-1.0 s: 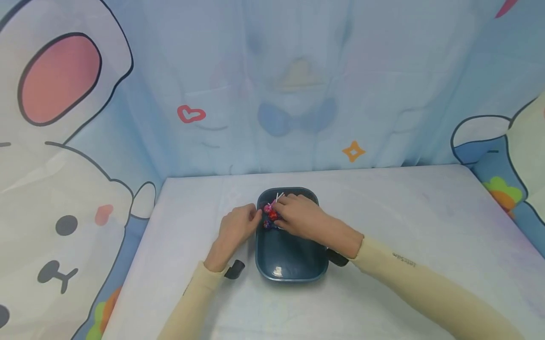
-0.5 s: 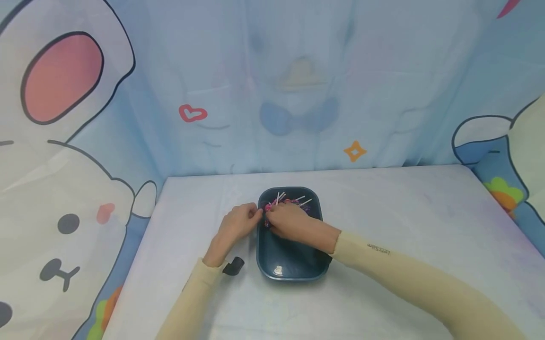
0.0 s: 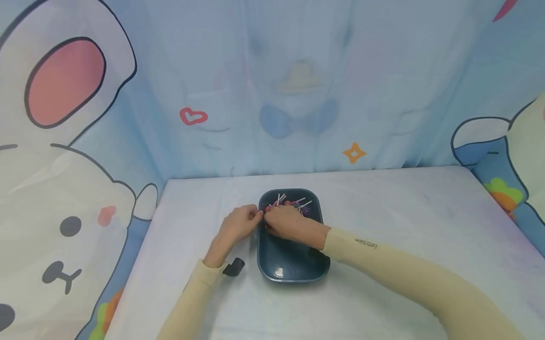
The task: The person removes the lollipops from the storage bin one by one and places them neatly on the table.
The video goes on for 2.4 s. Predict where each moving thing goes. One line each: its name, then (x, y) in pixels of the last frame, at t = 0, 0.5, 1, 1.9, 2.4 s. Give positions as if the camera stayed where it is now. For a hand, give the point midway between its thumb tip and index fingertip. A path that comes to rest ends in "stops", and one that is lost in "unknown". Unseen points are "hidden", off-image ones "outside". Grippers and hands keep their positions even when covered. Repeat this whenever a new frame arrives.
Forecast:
purple lollipop: hidden hidden (273, 218) (300, 200) (324, 199)
right hand: (284, 222) (285, 222) (290, 218) (314, 205) (335, 203)

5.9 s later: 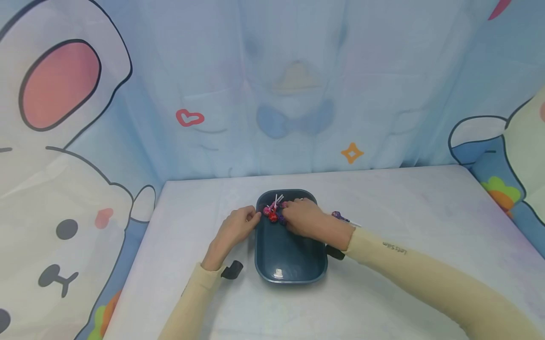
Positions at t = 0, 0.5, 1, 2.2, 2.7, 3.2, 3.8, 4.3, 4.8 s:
pink lollipop: hidden hidden hidden (293, 208) (309, 201) (325, 197) (339, 202) (341, 206) (346, 206)
right hand: (302, 219) (303, 221) (304, 221) (308, 210) (322, 205) (337, 200) (352, 203) (355, 206) (357, 201)

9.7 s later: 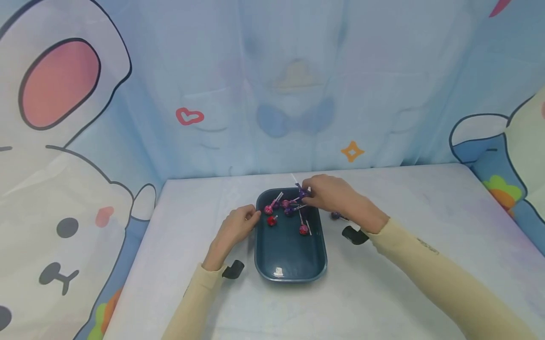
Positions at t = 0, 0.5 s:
purple lollipop: (304, 194) (322, 190)
right hand: (317, 196) (334, 195)

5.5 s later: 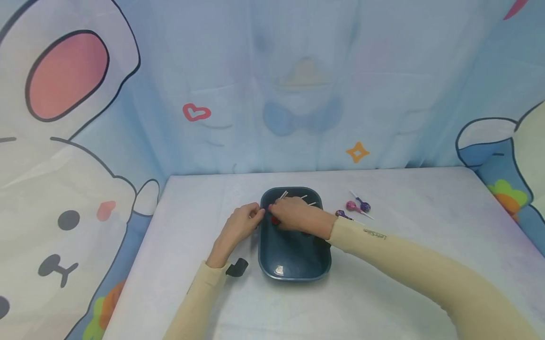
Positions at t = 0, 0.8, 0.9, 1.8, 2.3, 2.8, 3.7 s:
red lollipop: (275, 221) hidden hidden (276, 215) (285, 215) (297, 207) (327, 202)
right hand: (292, 218) (289, 216) (289, 216) (290, 215) (299, 214) (311, 210) (341, 205)

